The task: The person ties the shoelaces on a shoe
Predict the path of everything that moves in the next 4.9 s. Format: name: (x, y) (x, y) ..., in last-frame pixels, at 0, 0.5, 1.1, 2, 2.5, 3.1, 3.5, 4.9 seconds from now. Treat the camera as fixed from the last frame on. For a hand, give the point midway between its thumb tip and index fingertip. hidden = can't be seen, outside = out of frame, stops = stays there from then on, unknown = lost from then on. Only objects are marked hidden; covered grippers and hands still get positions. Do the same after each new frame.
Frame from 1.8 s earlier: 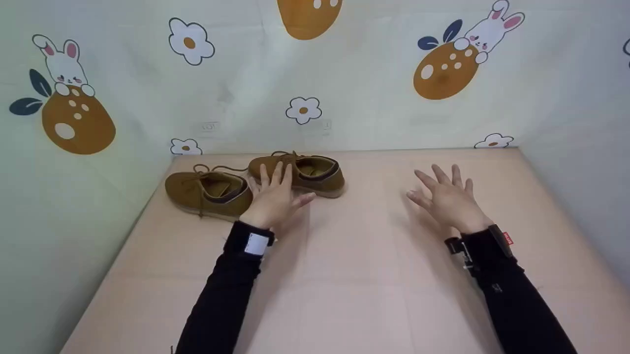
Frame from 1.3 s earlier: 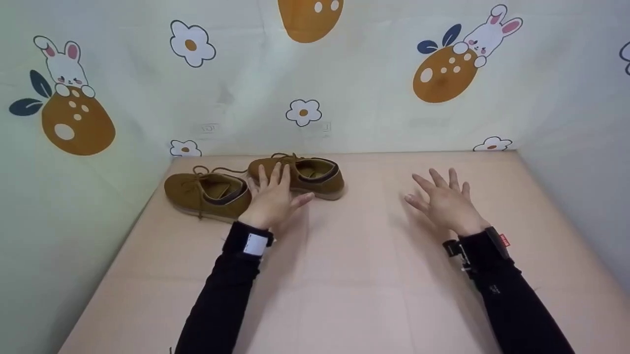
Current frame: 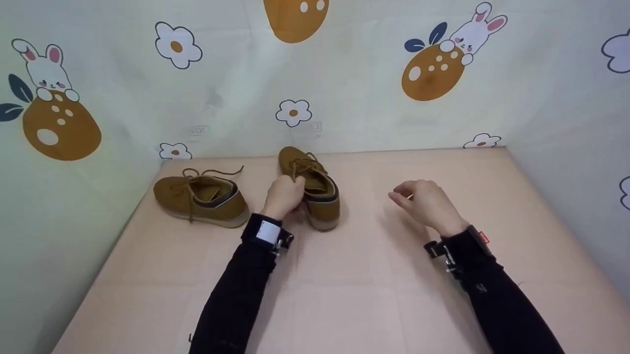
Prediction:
brown lace-up shoe: (312, 189) (365, 213) (373, 231) stops
brown shoelace: (306, 166) (365, 189) (371, 207) (373, 207) (369, 210) stops
left hand: (296, 189) (345, 216) (351, 206) (360, 197) (333, 170) (309, 160) (335, 194) (336, 181)
right hand: (387, 198) (383, 201) (385, 216) (398, 180) (415, 165) (452, 149) (392, 199) (421, 159)

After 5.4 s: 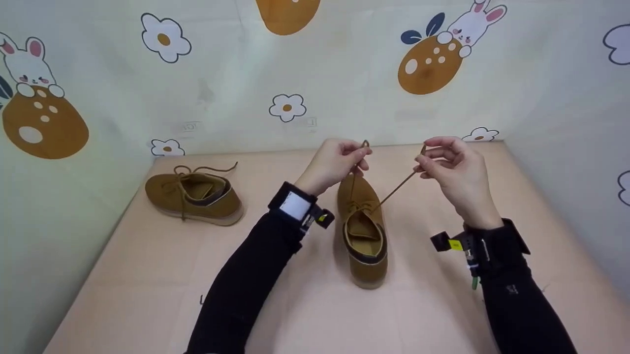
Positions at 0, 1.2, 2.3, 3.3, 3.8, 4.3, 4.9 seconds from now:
left hand: (365, 156) (335, 176) (356, 197) (339, 199) (350, 201) stops
right hand: (415, 155) (368, 140) (386, 226) (454, 179) (408, 194) (362, 211) (372, 209)

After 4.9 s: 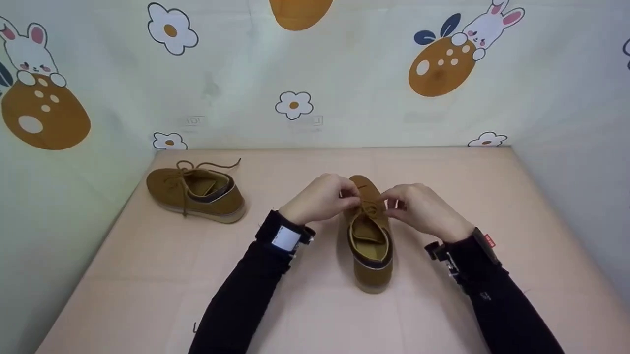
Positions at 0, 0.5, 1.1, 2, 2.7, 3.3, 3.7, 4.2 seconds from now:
left hand: (356, 206) (353, 204) (349, 207) (348, 210) (321, 225) (317, 220) (340, 183) (344, 189)
right hand: (378, 212) (413, 202) (386, 219) (381, 219) (422, 202) (425, 209) stops

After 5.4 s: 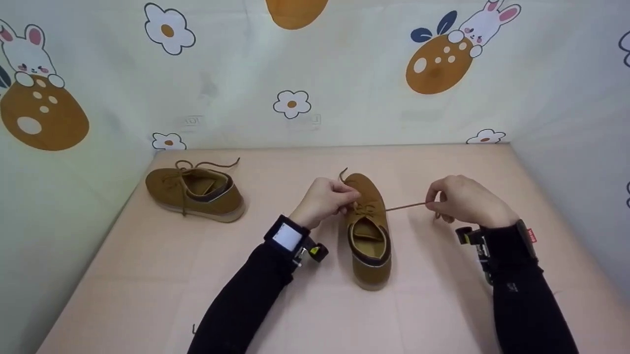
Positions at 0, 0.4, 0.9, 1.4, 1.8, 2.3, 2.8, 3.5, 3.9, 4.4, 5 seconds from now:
brown shoelace: (364, 209) (364, 209) (362, 205) (363, 206) (359, 205) (354, 204) (348, 206) (351, 208) (353, 210) (357, 207) (359, 203)
left hand: (356, 199) (357, 203) (354, 205) (355, 206) (350, 201) (336, 202) (328, 215) (322, 220) (326, 230) (347, 200) (337, 173)
right hand: (425, 210) (405, 175) (341, 171) (368, 190) (357, 207) (352, 207) (350, 220) (367, 220) (362, 208) (363, 203) (365, 203)

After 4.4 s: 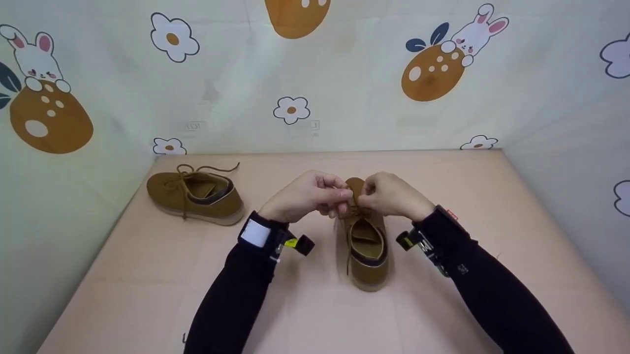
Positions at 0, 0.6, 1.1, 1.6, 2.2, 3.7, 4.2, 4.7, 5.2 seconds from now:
left hand: (345, 201) (336, 175) (348, 206) (350, 217) (345, 201) (351, 210) (353, 214) stops
right hand: (361, 205) (363, 205) (363, 204) (363, 205) (363, 207) (362, 208) (361, 221) (368, 213) (357, 214)

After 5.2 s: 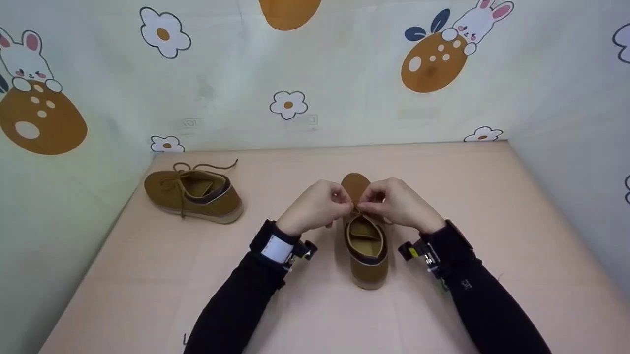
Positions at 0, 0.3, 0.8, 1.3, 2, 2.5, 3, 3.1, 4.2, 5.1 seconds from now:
left hand: (348, 212) (349, 210) (351, 210) (355, 215) (347, 204) (352, 211) (349, 209) (349, 210) (339, 215) (323, 213)
right hand: (356, 211) (353, 210) (353, 211) (363, 213) (363, 204) (358, 205) (358, 212) (355, 218) (377, 215) (384, 212)

